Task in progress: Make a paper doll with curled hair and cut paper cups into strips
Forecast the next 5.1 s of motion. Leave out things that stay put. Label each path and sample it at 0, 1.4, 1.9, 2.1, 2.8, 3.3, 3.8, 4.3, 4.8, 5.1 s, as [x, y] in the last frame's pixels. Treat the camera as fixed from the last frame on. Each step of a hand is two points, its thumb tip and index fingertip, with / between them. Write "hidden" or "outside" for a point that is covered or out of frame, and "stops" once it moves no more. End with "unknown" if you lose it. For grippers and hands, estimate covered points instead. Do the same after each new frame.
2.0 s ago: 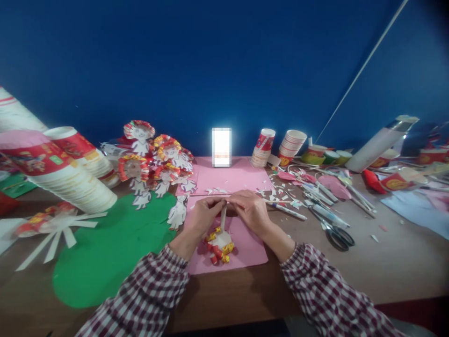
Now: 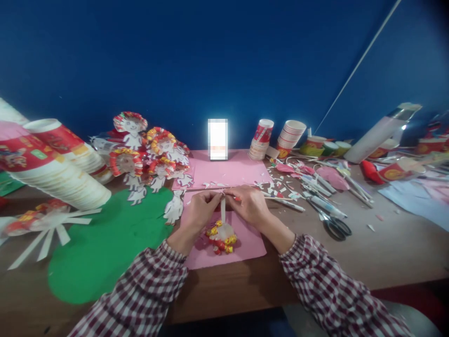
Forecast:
left hand: [223, 194]/[225, 198] [227, 200]/[225, 203] [223, 202]/[222, 205] [225, 196]/[219, 207] [225, 196]/[225, 200] [224, 198]/[225, 198] [224, 198]/[226, 197] [225, 202]/[226, 202] [225, 202]/[224, 204] [224, 195]/[221, 207]

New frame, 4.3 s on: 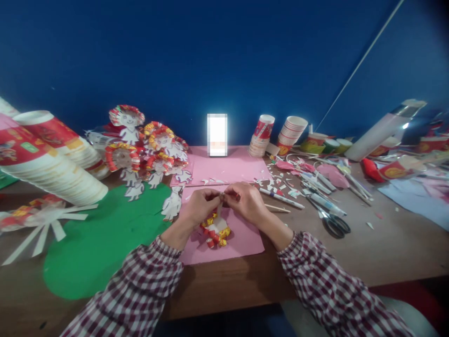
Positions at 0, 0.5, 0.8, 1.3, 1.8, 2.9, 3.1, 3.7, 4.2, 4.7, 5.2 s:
left hand: [224, 199]/[225, 199] [224, 199]/[223, 200] [223, 192]/[220, 204] [224, 194]/[224, 198] [225, 197]/[225, 197] [226, 193]/[217, 205] [225, 193]/[217, 205] [225, 196]/[221, 190] [226, 200]/[225, 196] [225, 193]/[221, 203] [225, 194]/[223, 199]

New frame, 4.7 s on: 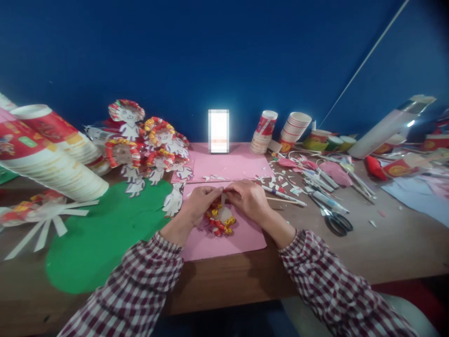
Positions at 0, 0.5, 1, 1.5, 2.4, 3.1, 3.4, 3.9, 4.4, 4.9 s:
paper doll with red and yellow curls: [222, 218] [222, 216] [222, 214] [222, 214] [221, 213] [222, 212] stops
left hand: [227, 190]/[222, 200] [227, 191]/[224, 196] [227, 193]/[224, 189] [228, 194]/[224, 186] [226, 188]/[223, 201] [228, 192]/[224, 196] stops

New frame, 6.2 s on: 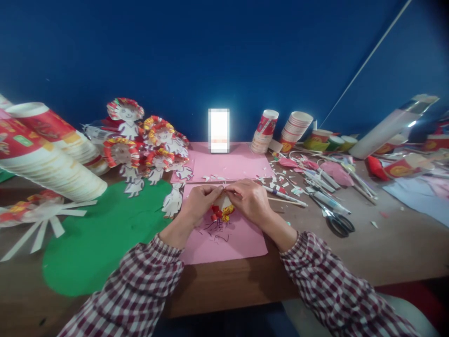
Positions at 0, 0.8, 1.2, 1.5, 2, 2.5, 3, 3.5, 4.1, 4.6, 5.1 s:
left hand: [225, 188]/[223, 198] [225, 193]/[226, 195] [227, 194]/[228, 192] [227, 194]/[228, 191] [227, 193]/[229, 189] [226, 193]/[228, 191] [227, 193]/[226, 187] stops

